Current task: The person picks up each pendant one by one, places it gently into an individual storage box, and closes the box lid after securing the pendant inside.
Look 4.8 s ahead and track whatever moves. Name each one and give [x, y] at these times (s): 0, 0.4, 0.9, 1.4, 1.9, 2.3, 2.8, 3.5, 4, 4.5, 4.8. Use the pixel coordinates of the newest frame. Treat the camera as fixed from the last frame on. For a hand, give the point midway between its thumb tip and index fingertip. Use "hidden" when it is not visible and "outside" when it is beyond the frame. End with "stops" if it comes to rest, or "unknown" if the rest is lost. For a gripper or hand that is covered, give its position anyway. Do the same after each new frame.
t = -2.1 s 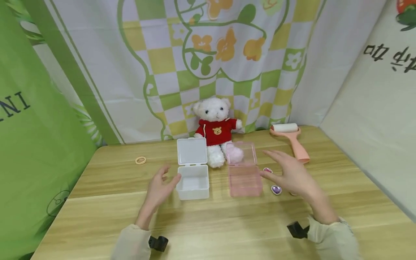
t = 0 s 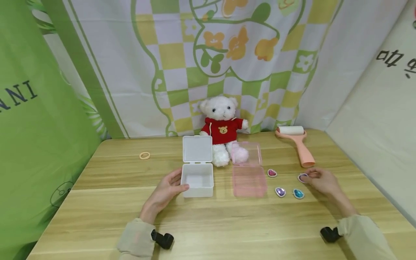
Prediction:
purple heart gem pendant: [304, 178] [302, 175] [284, 165] [261, 163] [236, 162] [214, 165] [195, 167] [191, 179] [193, 183] stops
right hand: [304, 175] [303, 170] [285, 160] [264, 158] [239, 158] [216, 162] [198, 162] [192, 175] [194, 179] stops

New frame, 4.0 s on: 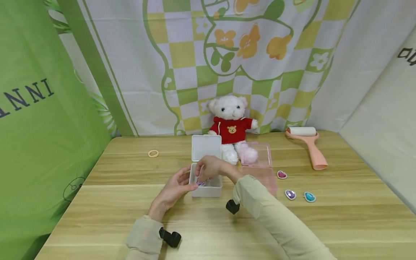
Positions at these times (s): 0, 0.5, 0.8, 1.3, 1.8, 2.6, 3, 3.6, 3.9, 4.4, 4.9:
right hand: [202, 179] [204, 183] [204, 181] [200, 175] [222, 159] [275, 157] [286, 164] [284, 170] [283, 172] [284, 173] [285, 169]

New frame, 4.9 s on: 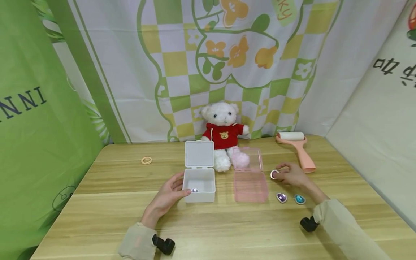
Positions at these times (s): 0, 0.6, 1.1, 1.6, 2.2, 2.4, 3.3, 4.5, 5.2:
red heart gem pendant: [275, 174] [274, 165] [262, 158] [238, 161] [212, 168] [206, 169] [201, 187] [205, 190] [205, 190]
left hand: [192, 181] [192, 181] [192, 181] [192, 181] [192, 180] [192, 181] [192, 180] [192, 181] [208, 164]
right hand: [275, 172] [275, 163] [264, 156] [240, 158] [214, 166] [208, 167] [202, 185] [204, 185] [241, 156]

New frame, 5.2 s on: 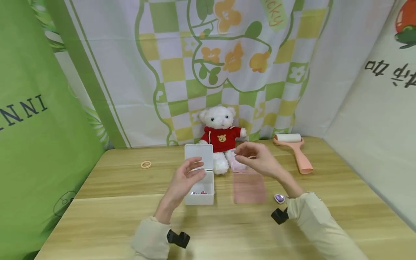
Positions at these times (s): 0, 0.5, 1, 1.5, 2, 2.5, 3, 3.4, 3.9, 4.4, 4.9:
teal gem pendant: [296, 199] [296, 199] [296, 199] [297, 199] [296, 197] [296, 193] [289, 185] [276, 176] [258, 170] [242, 174] [239, 181]
left hand: [206, 166] [243, 182] stops
right hand: [237, 157] [284, 170] [302, 185] [296, 196] [296, 195] [297, 190] [291, 181] [279, 173] [262, 168] [245, 171] [242, 178]

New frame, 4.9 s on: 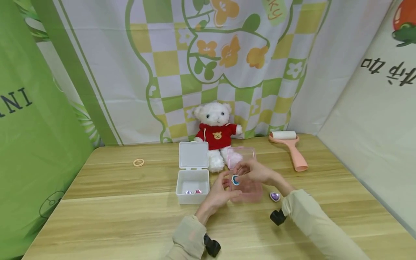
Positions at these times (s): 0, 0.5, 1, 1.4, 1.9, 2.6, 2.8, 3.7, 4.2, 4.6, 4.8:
right hand: [238, 177] [239, 183] [241, 183] [242, 182] [245, 178] [274, 174] [278, 181] [275, 193] [276, 191] [276, 190] [276, 186]

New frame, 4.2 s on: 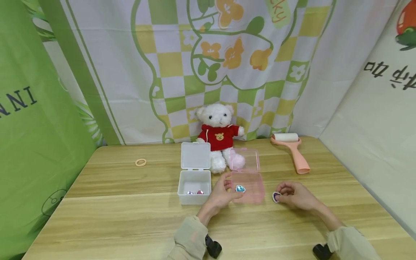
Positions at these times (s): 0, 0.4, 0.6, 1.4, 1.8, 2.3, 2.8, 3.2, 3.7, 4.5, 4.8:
purple teardrop gem pendant: [277, 196] [276, 196] [278, 192] [267, 173] [255, 172] [248, 174] [247, 183] [248, 187] [247, 195] stops
left hand: [240, 182] [240, 182] [240, 182] [240, 183] [240, 183] [240, 183] [240, 183] [240, 183] [240, 182] [199, 171] [187, 181]
right hand: [278, 193] [278, 192] [278, 188] [268, 171] [257, 169] [249, 172] [248, 179] [249, 181] [249, 181] [219, 160] [215, 158]

